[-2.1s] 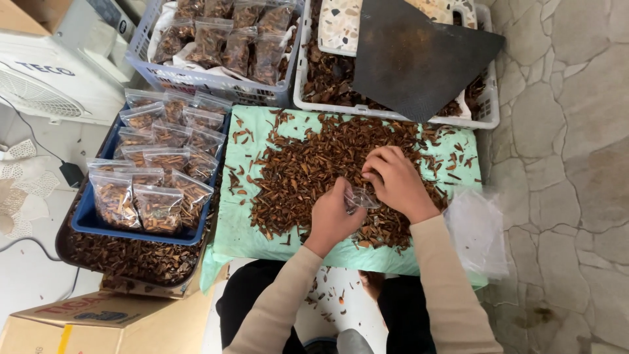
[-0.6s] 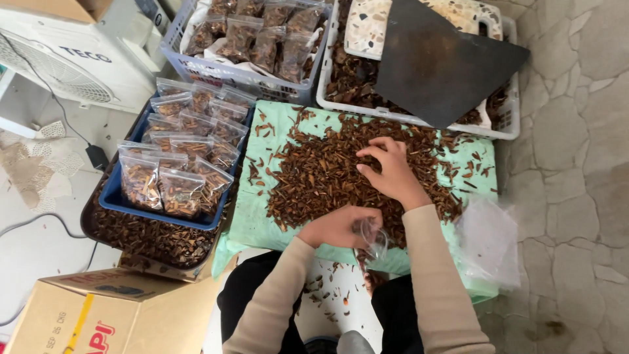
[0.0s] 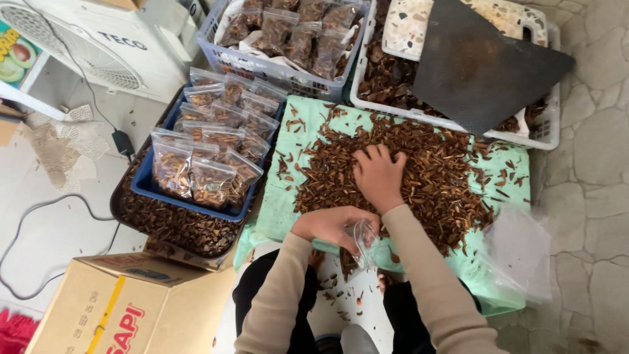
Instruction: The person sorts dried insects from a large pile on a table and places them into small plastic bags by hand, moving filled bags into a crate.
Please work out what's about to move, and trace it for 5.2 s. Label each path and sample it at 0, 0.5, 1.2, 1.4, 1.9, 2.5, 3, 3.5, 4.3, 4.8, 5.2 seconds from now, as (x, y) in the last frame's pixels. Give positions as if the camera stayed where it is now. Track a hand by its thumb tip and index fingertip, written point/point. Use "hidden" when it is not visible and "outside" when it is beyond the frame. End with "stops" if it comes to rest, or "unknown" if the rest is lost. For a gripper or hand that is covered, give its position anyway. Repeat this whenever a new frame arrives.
small clear plastic zip bag: (359, 245) (359, 249) (387, 254) (397, 255) (411, 256) (416, 234) (407, 201) (420, 187) (410, 178) (427, 206) (425, 225)
left hand: (365, 252)/(379, 241) (361, 254)/(380, 240) (385, 261)/(406, 248) (397, 263)/(419, 250) (411, 266)/(431, 251) (416, 236)/(417, 218) (404, 202)/(398, 193) (422, 186)/(413, 180) (405, 171)/(401, 170) (420, 198)/(421, 198) (417, 221)/(417, 215)
right hand: (360, 163)/(358, 159) (406, 164)/(403, 162) (461, 174)/(455, 168) (470, 183)/(465, 173) (418, 166)/(414, 168) (446, 162)/(443, 162) (462, 156)/(466, 153) (434, 178)/(436, 173) (469, 177)/(468, 174) (490, 191)/(481, 188) (466, 199)/(470, 186)

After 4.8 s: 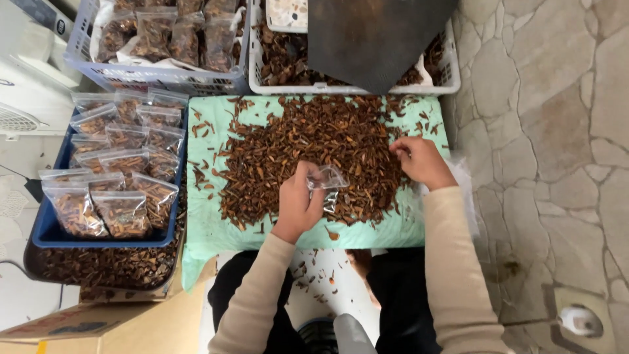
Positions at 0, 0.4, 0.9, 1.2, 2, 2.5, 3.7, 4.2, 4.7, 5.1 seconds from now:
small clear plastic zip bag: (327, 185) (329, 205) (339, 215) (344, 210) (352, 204) (338, 204) (257, 191) (328, 201) (354, 190) (349, 190)
left hand: (318, 179)/(320, 178) (320, 203)/(319, 197) (334, 217)/(332, 212) (336, 215)/(332, 204) (354, 200)/(346, 185) (338, 203)/(332, 191) (254, 186)/(245, 179) (324, 200)/(318, 191) (353, 187)/(347, 181) (345, 185)/(339, 177)
right hand: (400, 150)/(392, 149) (376, 165)/(380, 150) (367, 161)/(371, 151) (360, 168)/(362, 155) (351, 191)/(341, 191) (332, 181)/(327, 179) (317, 144)/(317, 140) (354, 144)/(344, 139) (356, 173)/(349, 171) (354, 172)/(343, 174)

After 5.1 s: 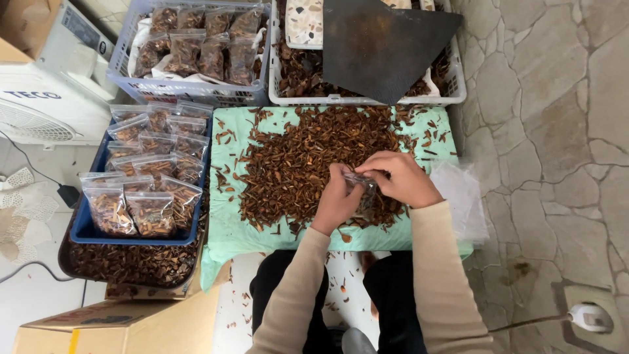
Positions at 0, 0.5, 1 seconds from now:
small clear plastic zip bag: (362, 189) (339, 188) (339, 180)
left hand: (358, 184)/(352, 176) (344, 187)/(335, 173) (338, 184)/(326, 168)
right hand: (366, 170)/(357, 172) (339, 178)/(331, 181) (330, 141)/(326, 140)

